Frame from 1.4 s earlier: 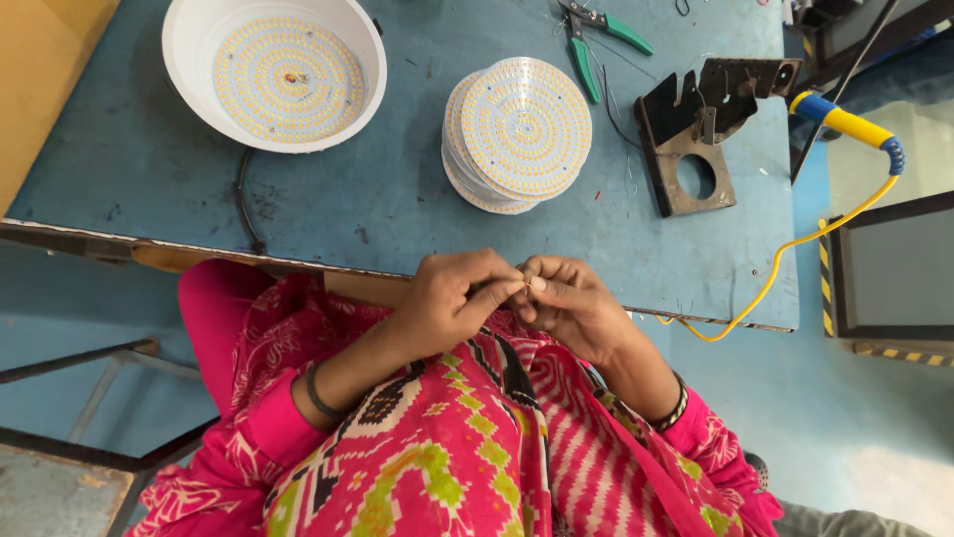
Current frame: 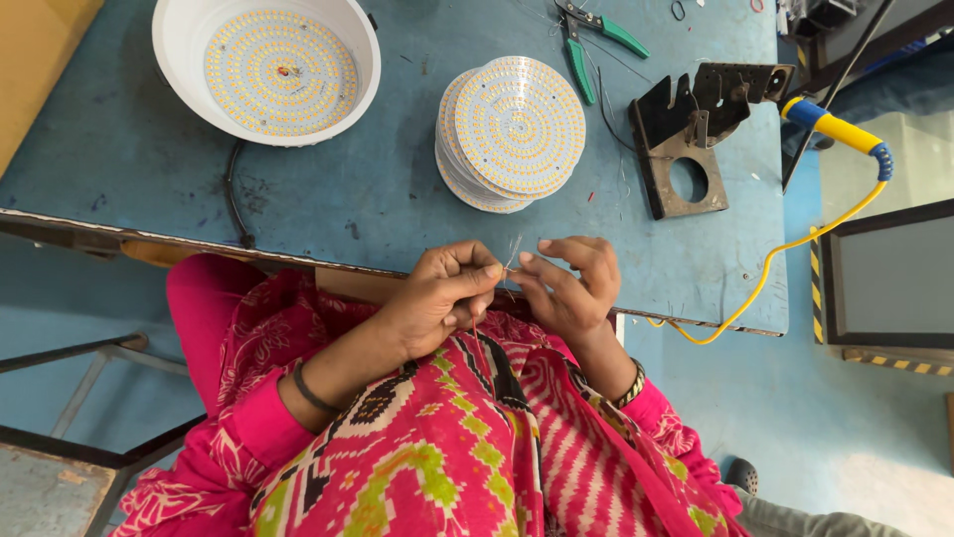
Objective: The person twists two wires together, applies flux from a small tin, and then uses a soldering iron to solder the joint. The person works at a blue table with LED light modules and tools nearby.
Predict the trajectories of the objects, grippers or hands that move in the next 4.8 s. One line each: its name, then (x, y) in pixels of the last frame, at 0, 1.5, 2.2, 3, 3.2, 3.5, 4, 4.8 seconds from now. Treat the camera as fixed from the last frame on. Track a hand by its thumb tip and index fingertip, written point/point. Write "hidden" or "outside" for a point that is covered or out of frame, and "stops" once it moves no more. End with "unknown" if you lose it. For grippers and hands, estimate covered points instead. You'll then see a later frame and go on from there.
thin red wire bundle with bare strands: (505, 270) (489, 273) (511, 296) (509, 295) (513, 296) (513, 298) (510, 296) (509, 291)
left hand: (493, 268)/(488, 278) (459, 272)/(459, 276) (492, 298)/(490, 302) (499, 294)/(496, 302) (500, 294)/(497, 302) (502, 296)/(498, 304) (495, 293)/(493, 301) (495, 292)/(495, 300)
right hand: (511, 266)/(527, 256) (536, 294)/(552, 262) (529, 311)/(540, 289) (542, 309)/(540, 280) (528, 297)/(537, 284) (527, 306)/(523, 301) (522, 293)/(533, 285) (525, 294)/(535, 290)

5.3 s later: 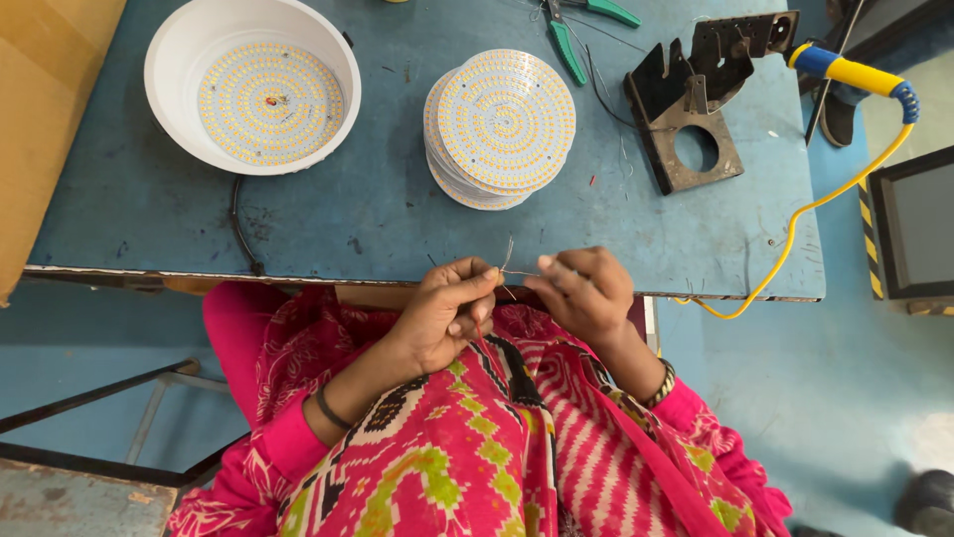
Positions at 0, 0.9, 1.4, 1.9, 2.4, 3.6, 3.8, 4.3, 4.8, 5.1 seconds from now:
right hand: (529, 278)/(547, 261) (522, 277)/(532, 273) (515, 280)/(529, 261) (530, 286)/(523, 271) (506, 274)/(517, 270) (507, 286)/(521, 255) (504, 269)/(516, 263) (502, 284)/(518, 253) (520, 286)/(506, 270) (497, 280)/(510, 268)

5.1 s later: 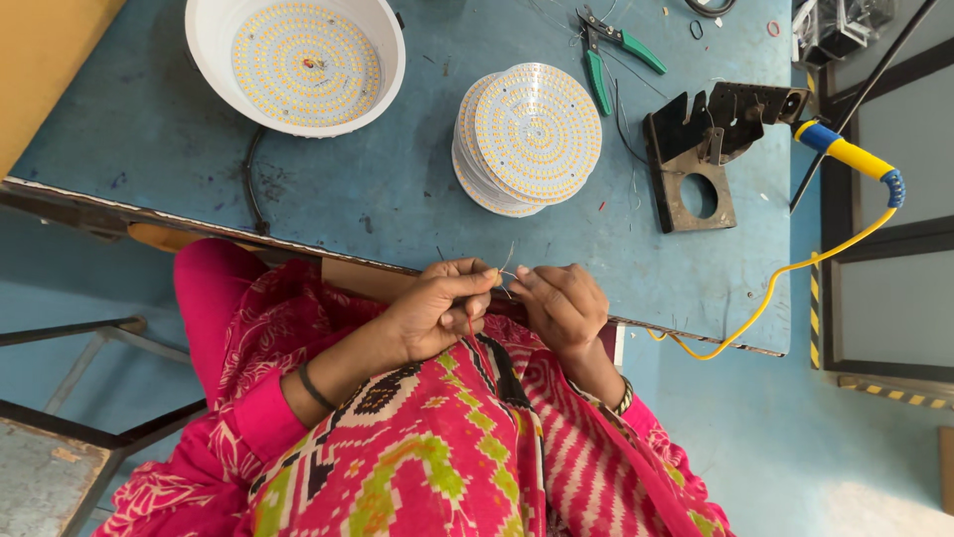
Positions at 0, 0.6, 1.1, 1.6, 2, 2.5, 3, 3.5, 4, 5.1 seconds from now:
thin red wire bundle with bare strands: (502, 273) (503, 273) (517, 286) (515, 278) (506, 291) (498, 287) (491, 282) (511, 288) stops
left hand: (488, 274)/(488, 281) (491, 273)/(487, 281) (504, 287)/(497, 294) (506, 280)/(499, 287) (498, 292)/(493, 297) (484, 291)/(478, 298) (478, 280)/(473, 290) (497, 289)/(490, 295) stops
right hand: (510, 280)/(527, 270) (516, 279)/(539, 266) (558, 284)/(538, 270) (523, 277)/(526, 279) (569, 285)/(563, 302) (490, 289)/(512, 285) (520, 282)/(527, 278) (595, 289)/(619, 283) (534, 273)/(556, 261) (564, 301)/(554, 259)

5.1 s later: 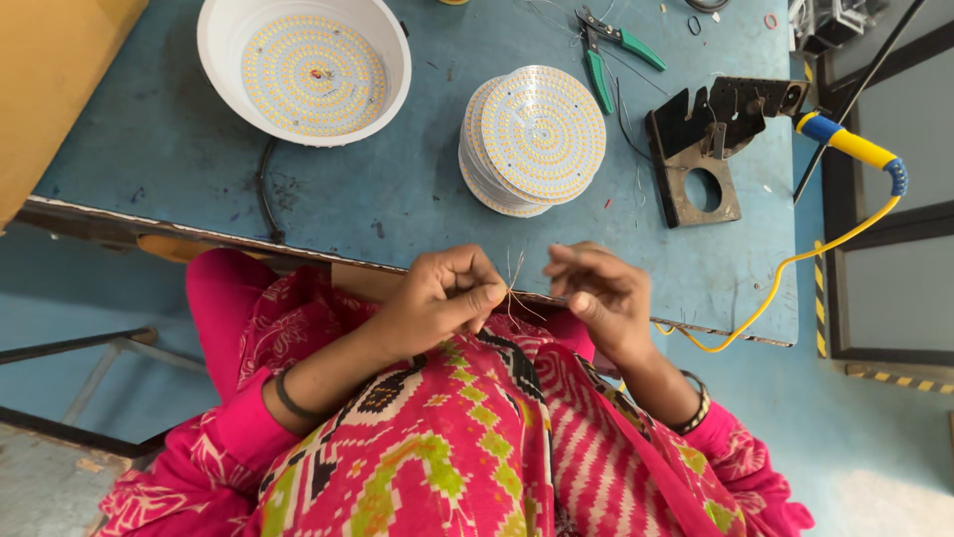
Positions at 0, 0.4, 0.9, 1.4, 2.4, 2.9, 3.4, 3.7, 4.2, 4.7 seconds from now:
thin red wire bundle with bare strands: (510, 291) (509, 290) (509, 280) (519, 276) (482, 277) (551, 285) (632, 293) (623, 287) (543, 276) (529, 255)
left hand: (502, 292)/(496, 297) (502, 293)/(495, 297) (500, 280)/(494, 288) (510, 275)/(500, 283) (454, 289)/(449, 293) unknown
right hand: (567, 301)/(556, 259) (531, 294)/(545, 285) (540, 315)/(570, 274) (521, 276)/(531, 270) (541, 299)/(536, 287) (597, 271)/(596, 274) (641, 319)/(641, 300) (643, 299)/(642, 302) (604, 305)/(605, 276) (576, 286)/(565, 274)

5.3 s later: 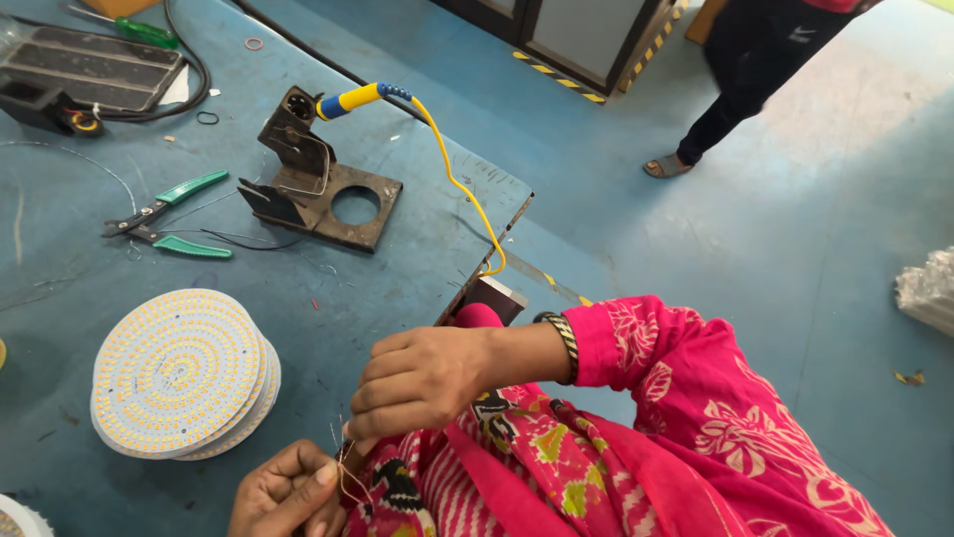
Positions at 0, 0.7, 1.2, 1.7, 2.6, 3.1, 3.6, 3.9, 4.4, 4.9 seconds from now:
thin red wire bundle with bare strands: (340, 464) (278, 429) (304, 437) (140, 521) (181, 486) (193, 482) (201, 475) (197, 471) (197, 468) (219, 468)
left hand: (332, 469)/(333, 477) (273, 431)/(281, 432) (273, 415)/(286, 412) (131, 535)/(142, 530) (177, 500)/(188, 500) (197, 485)/(201, 485) (197, 486)/(207, 488) (198, 479)/(208, 482) (198, 475)/(203, 474) (198, 500)/(188, 499)
right hand: (372, 442)/(352, 428) (391, 344)/(395, 354) (336, 409)/(319, 381) (199, 473)/(182, 460) (216, 472)/(214, 438) (202, 477)/(199, 473) (243, 463)/(234, 430) (217, 466)/(200, 462) (204, 458)/(197, 464) (235, 450)/(241, 453)

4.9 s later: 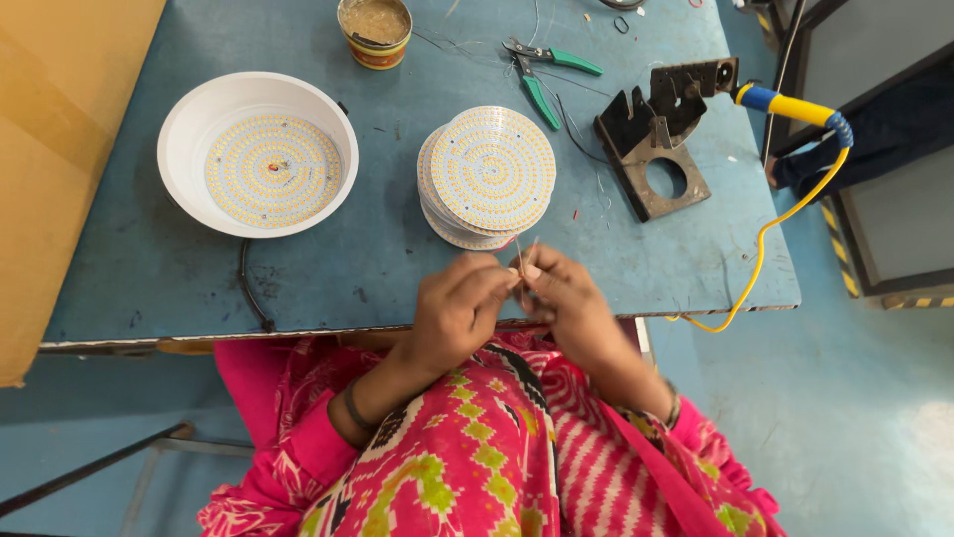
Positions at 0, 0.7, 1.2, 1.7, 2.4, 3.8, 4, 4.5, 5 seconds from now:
thin red wire bundle with bare strands: (520, 272) (508, 266) (508, 271) (514, 284) (507, 275) (511, 271) (513, 283) (511, 274) (521, 302)
left hand: (506, 279)/(506, 273) (498, 271)/(495, 276) (498, 271)/(499, 275) (506, 286)/(501, 278) (497, 279)/(496, 285) (502, 279)/(497, 280) (507, 287)/(502, 285) (501, 278)/(499, 286) (510, 310)/(507, 304)
right hand: (528, 269)/(521, 273) (519, 268)/(530, 257) (512, 267)/(521, 263) (523, 284)/(527, 284) (522, 278)/(541, 264) (519, 278)/(527, 274) (534, 278)/(524, 286) (517, 286)/(535, 272) (533, 300)/(527, 300)

